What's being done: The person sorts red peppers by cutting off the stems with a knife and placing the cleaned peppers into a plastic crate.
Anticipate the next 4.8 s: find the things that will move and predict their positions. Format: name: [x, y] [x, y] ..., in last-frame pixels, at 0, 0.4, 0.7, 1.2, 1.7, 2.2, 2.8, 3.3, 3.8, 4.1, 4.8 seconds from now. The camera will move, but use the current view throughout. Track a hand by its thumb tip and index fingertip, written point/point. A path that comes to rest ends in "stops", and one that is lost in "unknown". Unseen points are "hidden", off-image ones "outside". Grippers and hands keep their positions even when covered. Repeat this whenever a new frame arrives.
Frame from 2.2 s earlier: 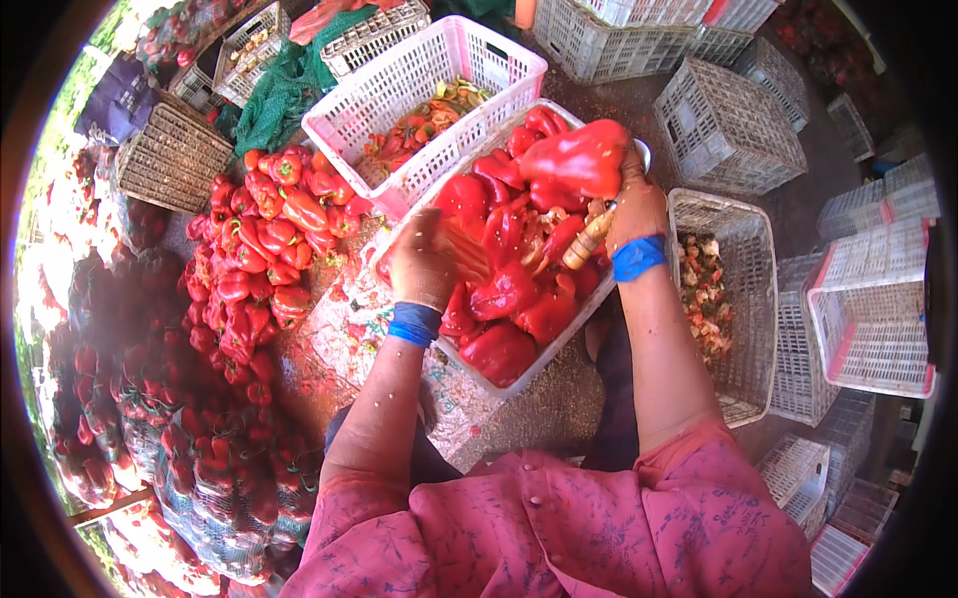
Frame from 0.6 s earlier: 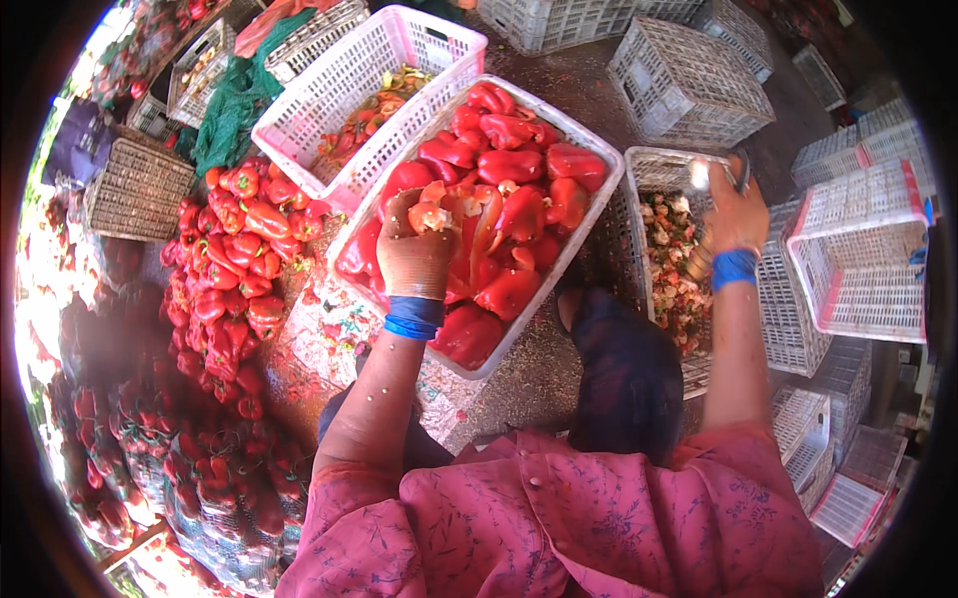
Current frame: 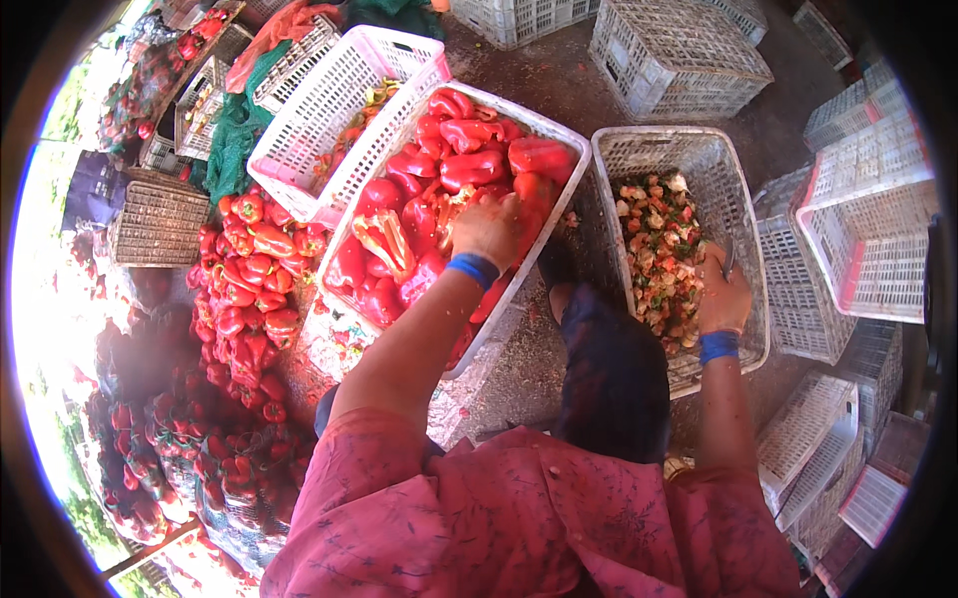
curved knife with wooden handle: [724, 269] [665, 197] [619, 202] [654, 212] [657, 205] [623, 207] [552, 212] [493, 202] [350, 223] [335, 248] [380, 219]
orange-red pepper with green stem: hidden hidden hidden hidden hidden hidden [267, 238] [274, 241] [273, 245] [298, 259] [311, 247]
left hand: [517, 228]/[511, 207] [522, 224]/[502, 214] [434, 239]/[389, 215] [443, 182]/[440, 165] [513, 144]/[492, 118] [540, 144]/[517, 115] [283, 239]/[252, 241] [286, 233]/[268, 244] [296, 261]/[257, 230] [328, 272]/[279, 236] [308, 267]/[281, 227]
right hand: [712, 256]/[710, 248] [641, 188]/[634, 179] [631, 127]/[608, 116] [670, 153]/[654, 150] [669, 151]/[652, 142] [642, 152]/[618, 158] [546, 157]/[538, 157] [479, 149]/[477, 156] [339, 227]/[348, 249] [331, 263]/[349, 289] [361, 254]/[365, 236]

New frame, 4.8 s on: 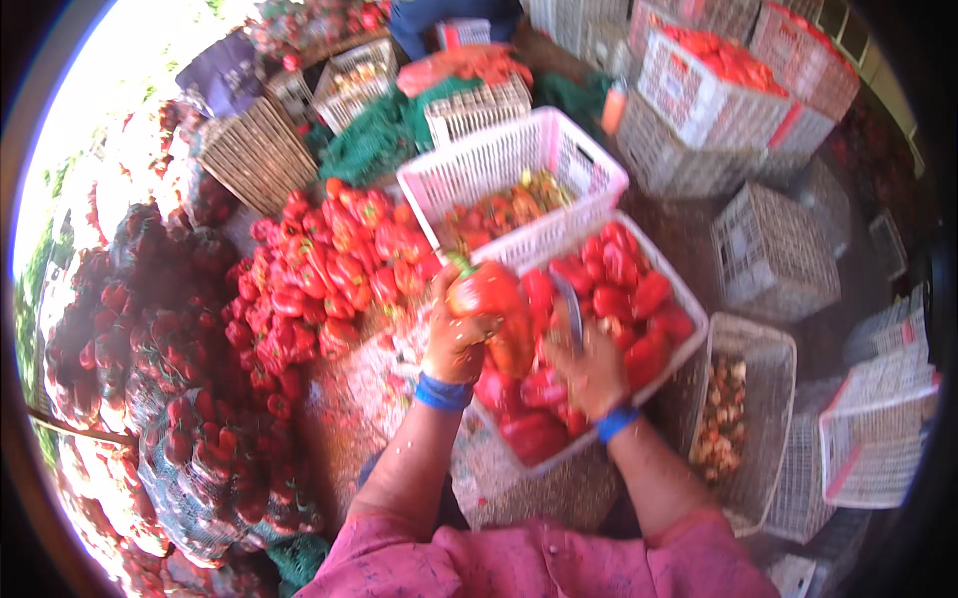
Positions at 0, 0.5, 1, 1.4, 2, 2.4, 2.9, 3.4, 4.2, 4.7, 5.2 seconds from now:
curved knife with wooden handle: [573, 321] [569, 321] [581, 351] [565, 348] [561, 346] [560, 349] [591, 332] [599, 343] [595, 317] [593, 341] [591, 348]
orange-red pepper with green stem: [494, 309] [529, 342] [533, 367] [531, 343] [543, 338] [542, 343] [541, 367] [520, 342] [556, 338] [563, 343] [566, 344]
left hand: [489, 328]/[463, 270] [544, 339]/[524, 301] [540, 359]/[542, 322] [551, 336]/[522, 305] [540, 349]/[519, 308] [540, 355]/[522, 316] [531, 370]/[533, 352] [527, 356]/[520, 327] [568, 362]/[554, 322] [565, 363]/[555, 311] [556, 362]/[557, 313]
right hand: [545, 343]/[545, 327] [533, 352]/[535, 329] [554, 374]/[546, 332] [545, 365]/[569, 314] [557, 367]/[569, 322] [557, 366]/[573, 319] [568, 351]/[567, 330] [581, 322]/[595, 319] [578, 318]/[572, 331] [586, 319]/[572, 309] [589, 321]/[569, 311]

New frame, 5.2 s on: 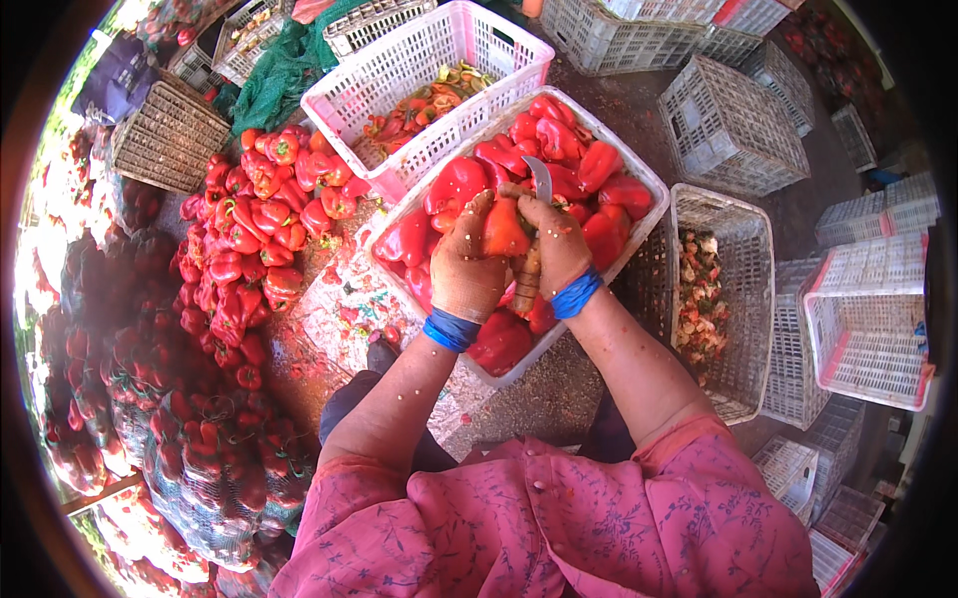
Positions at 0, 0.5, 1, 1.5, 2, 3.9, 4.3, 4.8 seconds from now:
curved knife with wooden handle: [534, 232] [539, 189] [541, 231] [548, 206] [649, 210] [742, 248] [728, 262] [581, 227]
orange-red pepper with green stem: [503, 232] [502, 227] [486, 237] [500, 239] [504, 201] [534, 205] stops
white pepper core with stem: hidden hidden [520, 235] [538, 213] [664, 163] hidden hidden hidden
left hand: [498, 254]/[487, 199] [507, 254]/[479, 201] [512, 250]/[492, 202] [506, 247]/[494, 213] [506, 217]/[491, 178] [446, 210]/[444, 206] [299, 292]/[288, 298] [287, 271]/[271, 285]
right hand: [525, 202]/[501, 195] [503, 196]/[499, 190] [513, 201]/[499, 197] [533, 186]/[529, 194] [688, 140]/[669, 156] [746, 203]/[739, 205] [734, 206]/[736, 212] [564, 163]/[574, 155]

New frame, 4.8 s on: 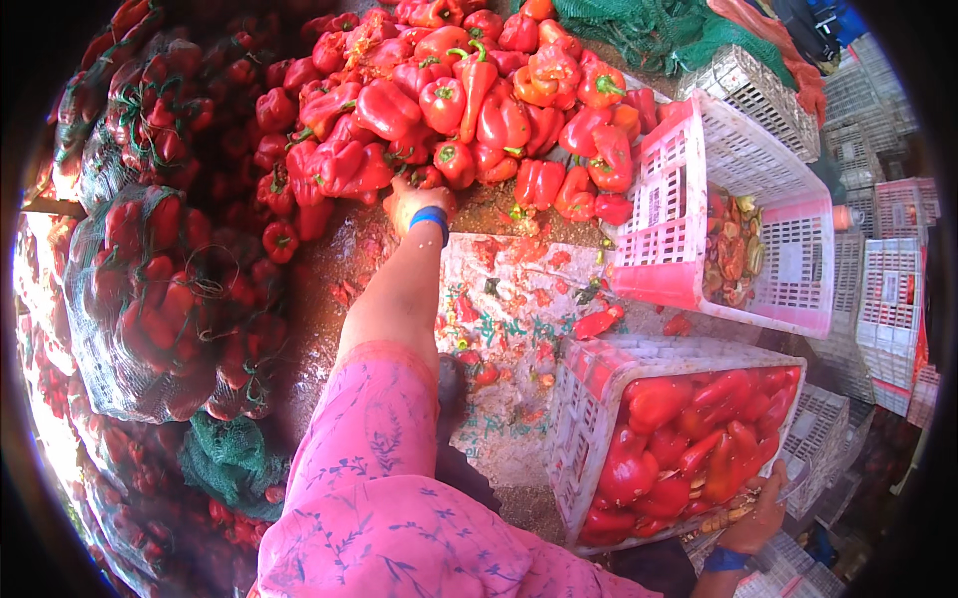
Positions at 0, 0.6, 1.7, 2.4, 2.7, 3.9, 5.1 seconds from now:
curved knife with wooden handle: [733, 513] [730, 490] [757, 540] [762, 527] [761, 521] [759, 581] [743, 556]
broad red bell pepper: [422, 182] [574, 329] [733, 545] [722, 552] [746, 521] [808, 449] hidden
white pepper core with stem: hidden hidden hidden [734, 523] [745, 503] [793, 552] hidden
left hand: [445, 191]/[407, 180] [564, 348]/[561, 277] [744, 515]/[751, 486] [711, 539]/[745, 515] [732, 528]/[758, 483] [787, 460]/[820, 426] [760, 369]/[767, 341]
right hand: [778, 479]/[779, 463] [722, 487]/[706, 478] [733, 553]/[765, 502] [758, 540]/[758, 491] [771, 505]/[752, 489] [795, 566]/[799, 542] [776, 542]/[774, 530]

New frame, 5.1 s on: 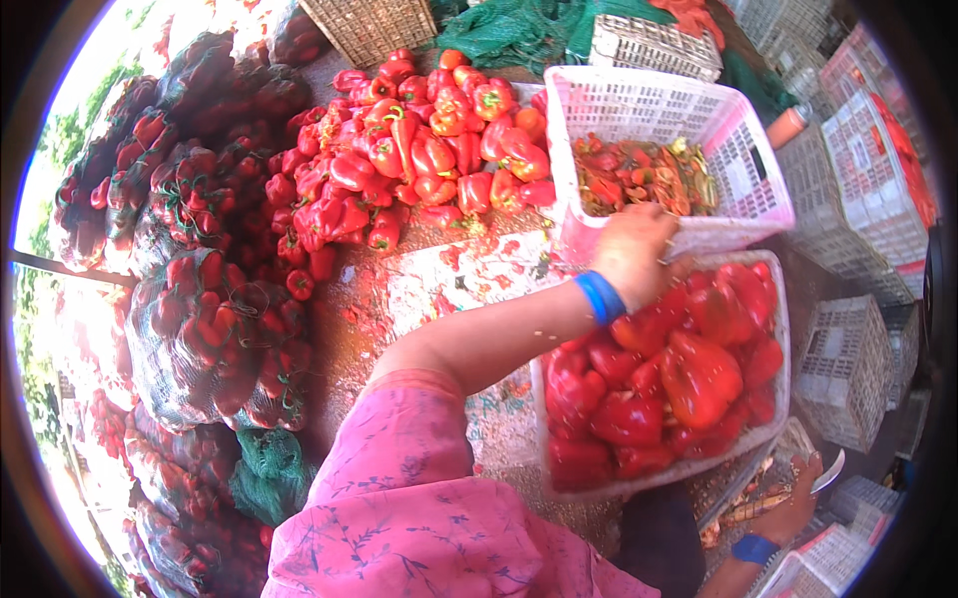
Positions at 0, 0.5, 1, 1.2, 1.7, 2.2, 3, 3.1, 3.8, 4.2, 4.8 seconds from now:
curved knife with wooden handle: [778, 496] [761, 408] [736, 374] [737, 387] [736, 393] [719, 406] [695, 406] [698, 406] [635, 384] [702, 400] [706, 415]
glossy red bell pepper: [433, 154] [433, 154] [433, 154] [433, 154] [441, 158] [477, 204] [627, 351] [630, 379] [632, 323] [652, 344] [679, 390]
long pointed red pepper: [404, 142] [404, 142] [404, 142] [395, 151] [403, 176] stops
left hand: [681, 261]/[672, 232] [426, 136]/[389, 120] [428, 180]/[419, 176] [440, 173]/[420, 178] [450, 155]/[423, 155] [478, 179]/[477, 175] [608, 336]/[616, 268] [614, 365]/[610, 299] [604, 281]/[604, 262] [632, 321]/[638, 288] [666, 360]/[679, 338]
right hand: [813, 468]/[811, 457] [777, 371]/[773, 364] [756, 333]/[745, 334] [750, 347]/[741, 346] [752, 353]/[741, 354] [733, 369]/[721, 361] [683, 428]/[657, 430] [680, 423]/[659, 426] [630, 399]/[614, 410] [664, 406]/[679, 373] [688, 407]/[667, 407]

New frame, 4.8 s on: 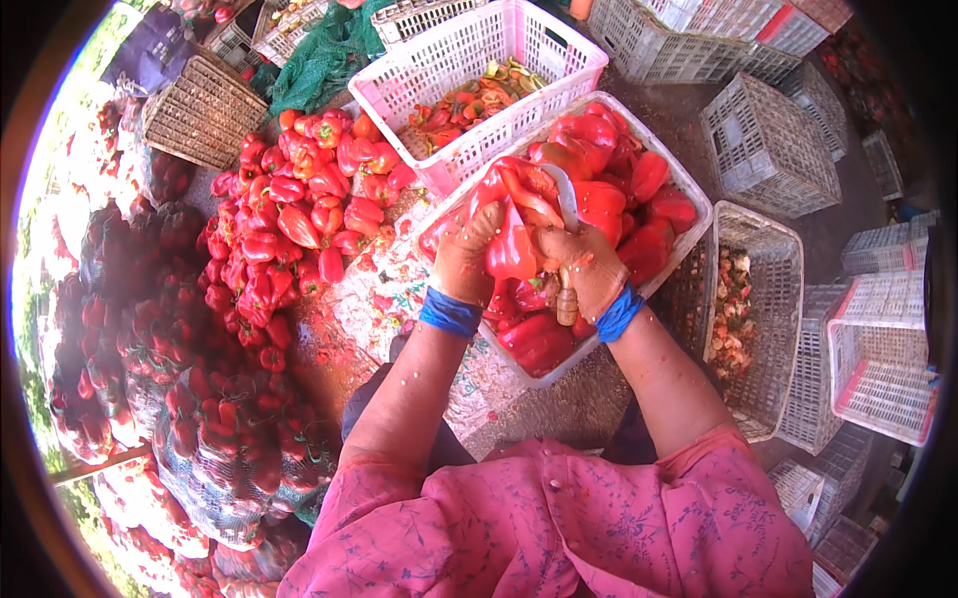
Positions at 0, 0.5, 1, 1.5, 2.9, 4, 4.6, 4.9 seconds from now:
curved knife with wooden handle: [569, 224] [580, 213] [588, 218] [584, 216] [621, 195] [611, 200] [620, 203] [598, 225]
glossy red bell pepper: [515, 217] [523, 206] [531, 226] [521, 238] [528, 230] [562, 242] [568, 225] [558, 233]
left hand: [493, 205]/[508, 189] [523, 236]/[505, 200] [514, 255]/[511, 226] [497, 248]/[524, 249] [553, 249]/[530, 238] [579, 252]/[553, 245] [558, 234]/[550, 226] [552, 248]/[554, 237]
right hand: [541, 226]/[535, 241] [544, 232]/[545, 226] [559, 226]/[556, 246] [562, 225]/[553, 242] [583, 223]/[593, 185] [591, 208]/[589, 231] [581, 212]/[596, 197] [573, 227]/[563, 219]

